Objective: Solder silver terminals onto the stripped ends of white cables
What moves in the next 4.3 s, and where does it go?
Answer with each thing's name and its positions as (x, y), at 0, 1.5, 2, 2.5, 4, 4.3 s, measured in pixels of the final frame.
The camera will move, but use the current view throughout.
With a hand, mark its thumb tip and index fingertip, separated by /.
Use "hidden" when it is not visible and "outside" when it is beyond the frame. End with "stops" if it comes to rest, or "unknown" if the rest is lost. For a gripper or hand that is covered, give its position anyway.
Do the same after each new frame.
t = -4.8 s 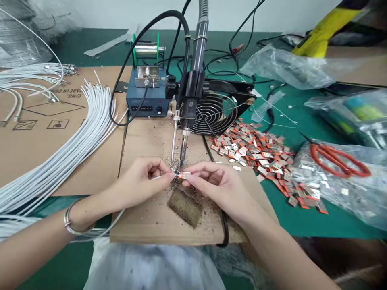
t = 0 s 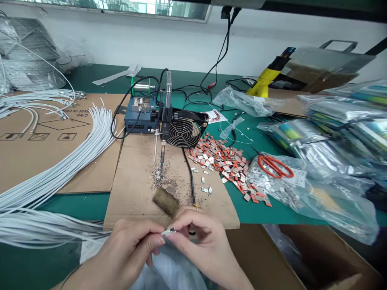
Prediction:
white cable: (167, 233) (153, 228) (158, 232) (159, 227) (129, 194) (136, 191)
left hand: (160, 237)/(165, 245) (155, 221)/(154, 246) (158, 225)/(154, 249) (157, 225)/(154, 245) (132, 197)/(126, 208) (138, 192)/(136, 197)
right hand: (166, 231)/(167, 235) (178, 216)/(177, 221) (164, 229)/(162, 234) (164, 223)/(160, 223) (224, 169)/(221, 169) (226, 171)/(225, 175)

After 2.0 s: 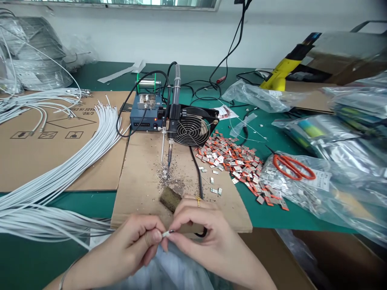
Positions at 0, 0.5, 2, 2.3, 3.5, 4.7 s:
white cable: (165, 234) (167, 229) (135, 193) (142, 191) (163, 174) (163, 173)
left hand: (166, 228)/(162, 251) (164, 227)/(161, 247) (138, 197)/(132, 207) (144, 192)/(143, 196) (164, 173)/(166, 177) (164, 172)/(167, 175)
right hand: (171, 232)/(169, 236) (171, 226)/(168, 226) (235, 169)/(231, 169) (238, 171)/(236, 175) (167, 171)/(172, 175) (169, 169)/(173, 174)

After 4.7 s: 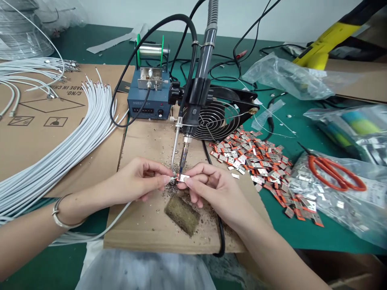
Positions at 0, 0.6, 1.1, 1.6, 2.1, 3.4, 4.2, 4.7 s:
white cable: (171, 179) (171, 179) (171, 181) (161, 179) (163, 179) (162, 180) (158, 182) (157, 183)

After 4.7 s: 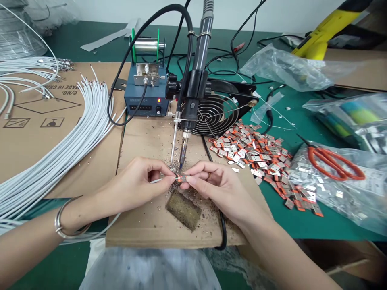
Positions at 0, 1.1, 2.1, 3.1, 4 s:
white cable: (157, 180) (158, 180) (158, 180) (157, 181) (172, 178)
right hand: (183, 179)/(184, 178) (183, 179)/(183, 178) (174, 185)/(181, 177) (182, 178)/(179, 177) (182, 178)/(179, 177)

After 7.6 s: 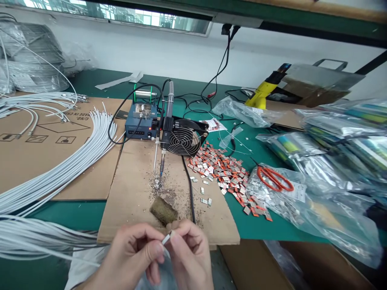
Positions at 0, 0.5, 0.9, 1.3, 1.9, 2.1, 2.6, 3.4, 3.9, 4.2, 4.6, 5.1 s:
white cable: (166, 239) (162, 256) (164, 246) (139, 226) (135, 217) (135, 213) (148, 194) (157, 182) stops
silver and orange terminal: hidden hidden hidden hidden hidden hidden (201, 198) (165, 182) stops
left hand: (169, 240)/(163, 252) (161, 246)/(155, 272) (165, 240)/(160, 264) (142, 226)/(137, 237) (139, 218)/(133, 223) (138, 213)/(133, 219) (149, 194)/(151, 196) (158, 182)/(160, 187) stops
right hand: (173, 233)/(177, 244) (171, 256)/(167, 258) (158, 254)/(169, 254) (239, 197)/(236, 194) (230, 192)/(226, 194) (230, 192)/(226, 195) (199, 197)/(200, 199) (160, 181)/(162, 183) stops

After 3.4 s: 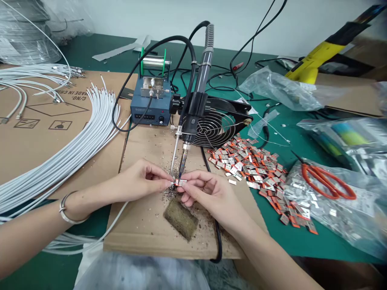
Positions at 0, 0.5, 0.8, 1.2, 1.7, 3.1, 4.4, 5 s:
right hand: (178, 185)/(177, 181) (178, 183)/(177, 179) (180, 184)/(177, 181) (181, 185)/(175, 180) (181, 185)/(175, 180) (181, 185)/(179, 182) (179, 185)/(176, 182) (185, 193)/(179, 190)

